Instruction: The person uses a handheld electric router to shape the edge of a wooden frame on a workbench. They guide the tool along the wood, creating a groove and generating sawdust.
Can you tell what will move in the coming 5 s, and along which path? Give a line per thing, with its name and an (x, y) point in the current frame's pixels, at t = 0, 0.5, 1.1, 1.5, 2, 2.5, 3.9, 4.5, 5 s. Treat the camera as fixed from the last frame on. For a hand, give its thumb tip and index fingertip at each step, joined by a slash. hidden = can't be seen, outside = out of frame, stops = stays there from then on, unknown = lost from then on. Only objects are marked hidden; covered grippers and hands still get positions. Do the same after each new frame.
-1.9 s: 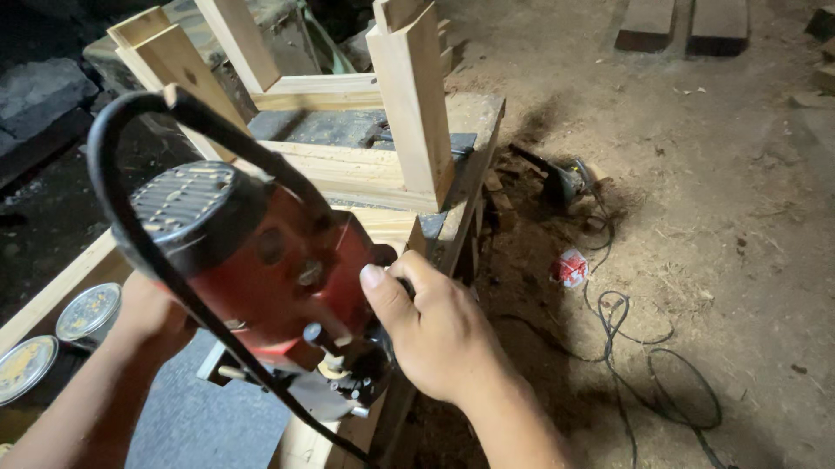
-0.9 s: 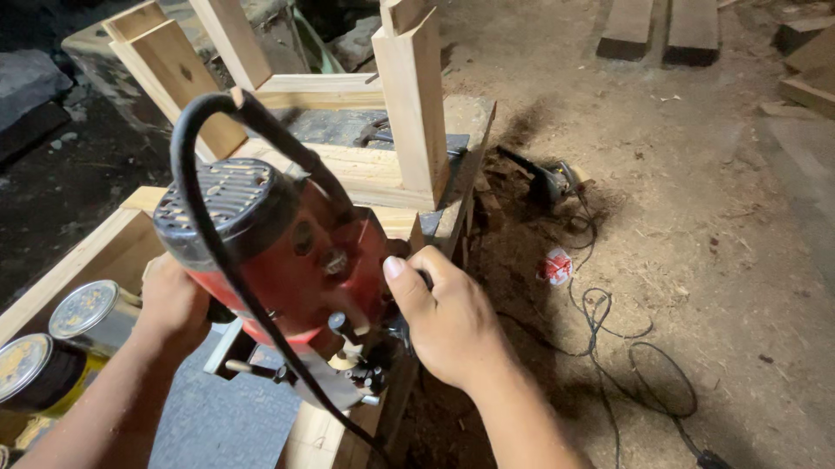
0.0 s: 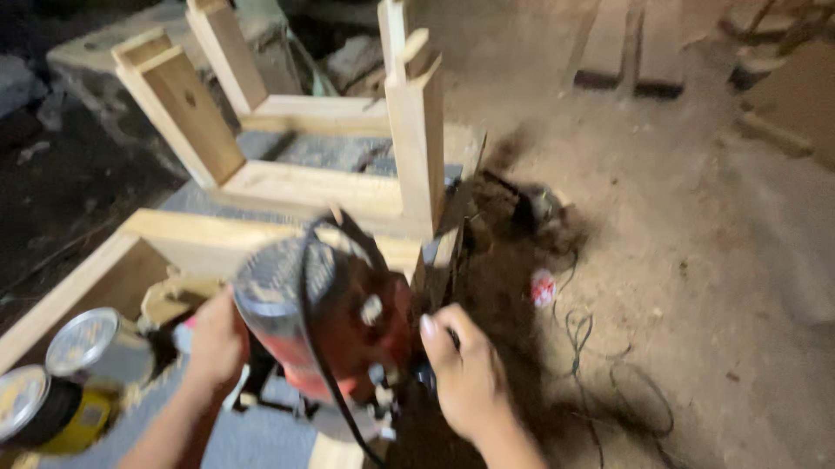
red and black electric router: (334, 332) (322, 337) (329, 321) (335, 329) (354, 323) (344, 350) (353, 340) (359, 341) (350, 326)
left hand: (243, 302)/(252, 294) (230, 286)/(254, 304) (222, 267)/(248, 296) (222, 268)/(249, 296) (225, 277)/(252, 303) (220, 286)/(245, 320) (223, 289)/(245, 321) (220, 277)/(244, 306) (208, 275)/(235, 309)
right hand: (428, 325)/(433, 335) (422, 316)/(428, 333) (434, 298)/(434, 301) (438, 298)/(434, 317) (470, 305)/(464, 308) (461, 326)/(460, 319) (474, 322)/(475, 322) (477, 309)/(477, 302) (475, 320)/(469, 305)

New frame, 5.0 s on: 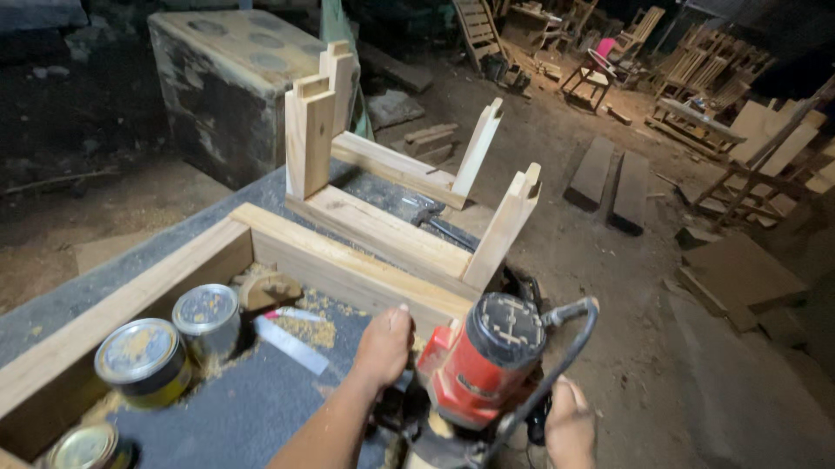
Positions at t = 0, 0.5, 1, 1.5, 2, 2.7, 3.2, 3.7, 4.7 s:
red and black electric router: (478, 375) (474, 391) (479, 382) (475, 388) (480, 389) (478, 386) (475, 394) (478, 388) (471, 390)
right hand: (555, 394)/(551, 381) (549, 393)/(542, 385) (555, 395)/(549, 388) (555, 387)/(542, 381) (562, 397)/(552, 392) (564, 396)/(552, 389) (557, 400)/(543, 396) stops

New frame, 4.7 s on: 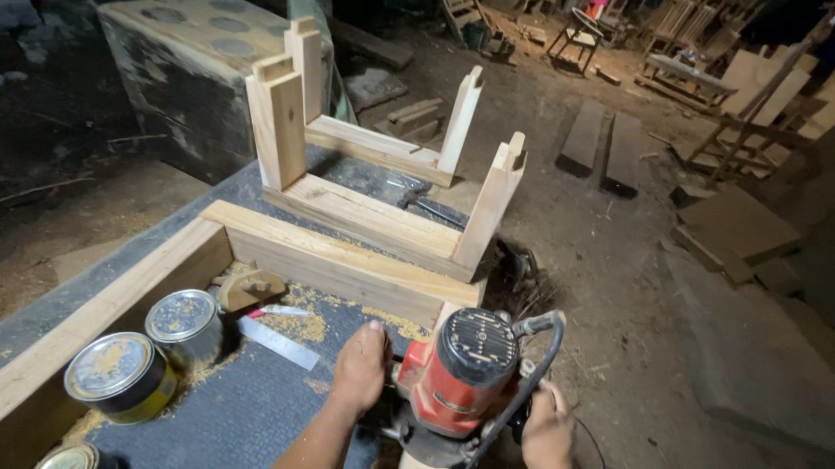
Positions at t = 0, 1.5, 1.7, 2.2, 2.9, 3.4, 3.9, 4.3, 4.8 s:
right hand: (542, 395)/(538, 384) (548, 387)/(529, 392) (552, 398)/(537, 396) (549, 396)/(535, 398) (544, 397)/(541, 388) (549, 394)/(534, 395) (544, 400)/(533, 395) (548, 395)/(534, 397) (550, 402)/(534, 404)

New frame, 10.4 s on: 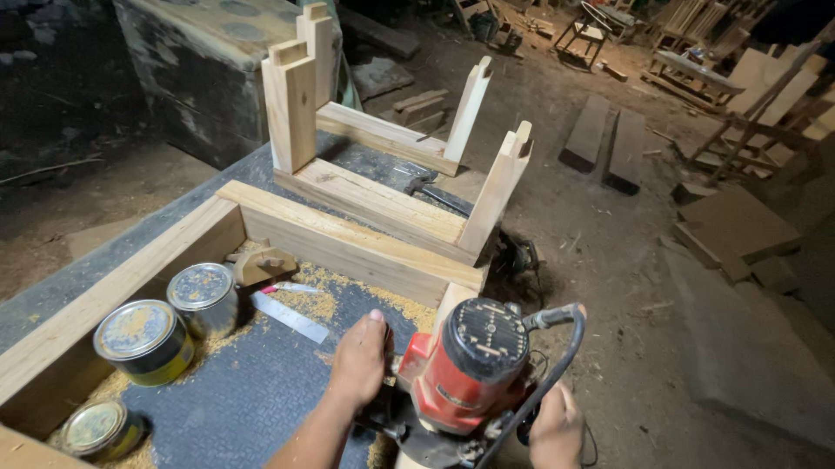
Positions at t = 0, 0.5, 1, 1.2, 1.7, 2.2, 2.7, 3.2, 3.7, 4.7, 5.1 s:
right hand: (554, 385)/(534, 390) (552, 382)/(535, 389) (552, 377)/(531, 384) (548, 384)/(529, 386) (549, 379)/(535, 377) (546, 383)/(532, 375) (552, 373)/(535, 374) (543, 384)/(531, 380) (550, 378)/(531, 377) (548, 380)/(534, 373) (548, 386)/(530, 387)

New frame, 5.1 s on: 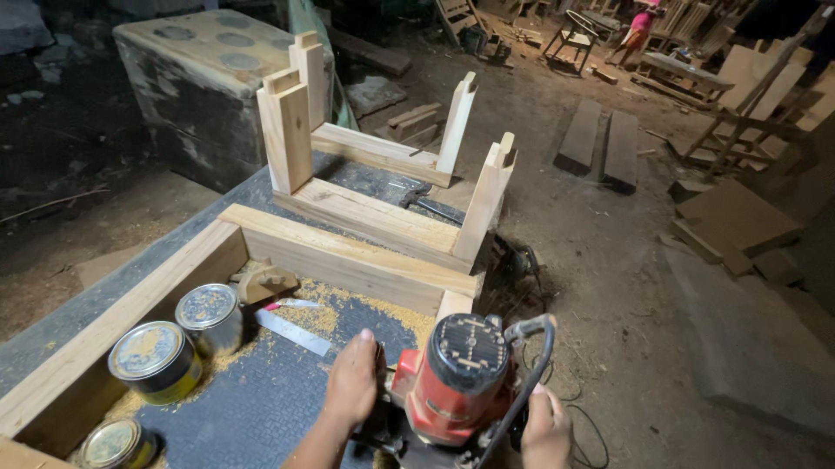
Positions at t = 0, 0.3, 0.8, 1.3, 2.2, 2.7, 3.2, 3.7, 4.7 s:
red and black electric router: (453, 388) (452, 398) (453, 386) (450, 395) (447, 387) (450, 389) (450, 387) (452, 391) (461, 366)
left hand: (364, 335)/(373, 362) (363, 337)/(372, 365) (365, 327)/(375, 357) (363, 339)/(370, 363) (360, 330)/(373, 361) (362, 330)/(375, 360) (362, 330)/(374, 361) (366, 340)/(373, 361) (374, 320)/(386, 338)
right hand: (541, 387)/(524, 390) (539, 393)/(525, 390) (542, 380)/(525, 387) (537, 394)/(525, 398) (537, 382)/(520, 399) (540, 383)/(522, 387) (539, 382)/(518, 388) (542, 393)/(525, 394) (548, 365)/(533, 375)

